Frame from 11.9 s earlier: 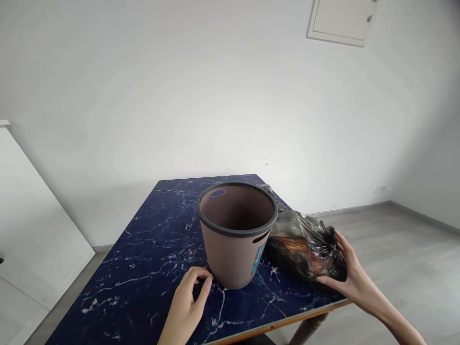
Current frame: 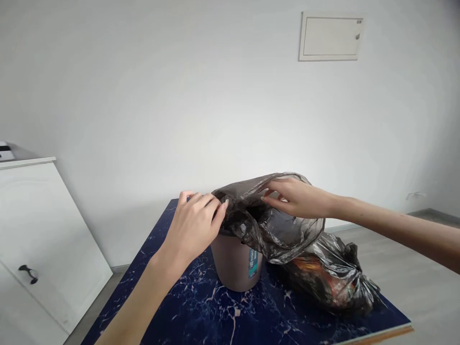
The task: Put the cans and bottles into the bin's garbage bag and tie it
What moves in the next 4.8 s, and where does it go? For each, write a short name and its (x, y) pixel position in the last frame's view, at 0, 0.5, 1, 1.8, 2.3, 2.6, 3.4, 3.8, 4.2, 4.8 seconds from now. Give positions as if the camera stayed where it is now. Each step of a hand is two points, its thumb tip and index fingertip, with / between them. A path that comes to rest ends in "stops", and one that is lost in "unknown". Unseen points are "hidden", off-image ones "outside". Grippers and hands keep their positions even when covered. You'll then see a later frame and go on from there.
gray-brown plastic trash bin: (236, 257) (236, 257) (236, 257) (236, 257) (236, 257) (236, 257) (236, 257) (236, 257) (242, 258) (250, 224)
empty black bin liner: (272, 217) (250, 218) (248, 220) (237, 210) (238, 223) (236, 228) (235, 227) (236, 230) (240, 230) (249, 199)
left hand: (226, 203)/(223, 211) (225, 216)/(223, 218) (210, 208)/(211, 216) (204, 199)/(197, 212) (200, 209)/(194, 219) (193, 187)/(195, 192) unknown
right hand: (264, 198)/(261, 199) (240, 218)/(229, 216) (223, 217)/(224, 212) (249, 237)/(249, 238) (261, 276)/(253, 274) (263, 199)/(258, 188) (256, 200)/(257, 199) (273, 185)/(272, 188) (255, 205)/(260, 197) (267, 189)/(270, 185)

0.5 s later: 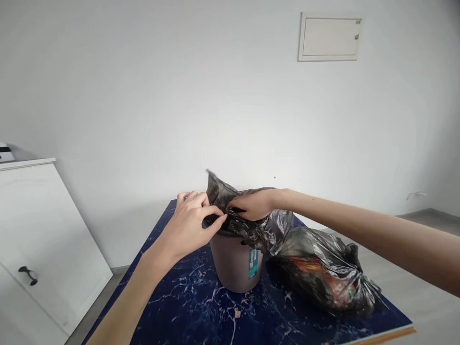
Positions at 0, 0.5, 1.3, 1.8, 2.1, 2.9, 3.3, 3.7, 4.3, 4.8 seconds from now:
gray-brown plastic trash bin: (236, 257) (236, 257) (236, 257) (236, 257) (236, 257) (236, 257) (236, 257) (241, 259) (250, 224) (276, 212)
empty black bin liner: (250, 218) (248, 220) (236, 211) (238, 223) (236, 229) (235, 228) (236, 231) (239, 231) (249, 200) (280, 193)
left hand: (225, 216)/(223, 219) (209, 209)/(211, 217) (203, 200)/(197, 213) (199, 210)/(194, 220) (192, 187)/(194, 193) unknown
right hand: (240, 219)/(229, 216) (223, 218)/(224, 213) (249, 238)/(248, 239) (260, 277)/(253, 276) (263, 199)/(258, 189) (255, 201)/(257, 200) (273, 186)/(271, 188) (255, 206)/(260, 197) (266, 189)/(270, 185) (295, 179)/(306, 176)

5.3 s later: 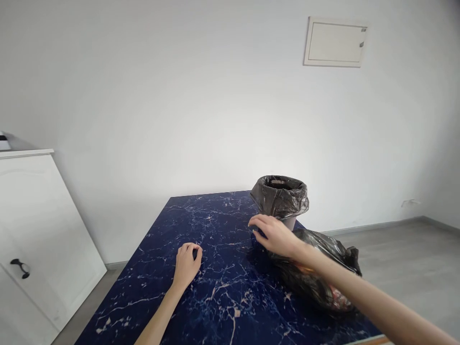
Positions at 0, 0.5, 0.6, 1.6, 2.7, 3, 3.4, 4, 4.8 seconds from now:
left hand: (201, 248)/(201, 250) (203, 248)/(204, 252) (205, 248)/(205, 255) (212, 259)/(211, 266) stops
right hand: (255, 231)/(248, 227) (223, 251)/(219, 254) (224, 250)/(221, 255) (228, 255)/(226, 256) stops

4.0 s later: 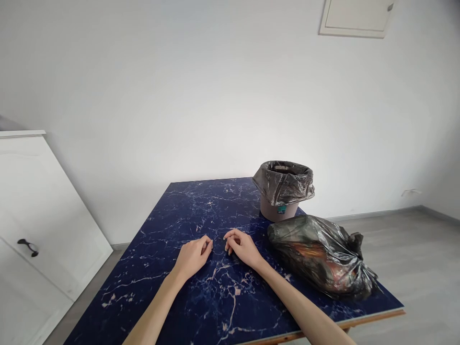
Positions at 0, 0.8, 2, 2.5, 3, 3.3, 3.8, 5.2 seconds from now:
filled, tied black garbage bag: (321, 257) (321, 257) (321, 257) (321, 257) (315, 255) (301, 253) (263, 246) (250, 246)
left hand: (213, 243)/(210, 250) (213, 243)/(211, 250) (211, 243)/(209, 251) (212, 243)/(209, 252) (211, 243)/(209, 251) (211, 243)/(210, 252) (211, 243)/(210, 251) (239, 260)/(240, 255)
right hand: (227, 239)/(225, 239) (228, 240)/(225, 240) (294, 251)/(289, 244) (372, 271)/(378, 263) (347, 265)/(350, 257) (334, 269)/(334, 257) (290, 273)/(285, 259) (264, 279)/(260, 266)

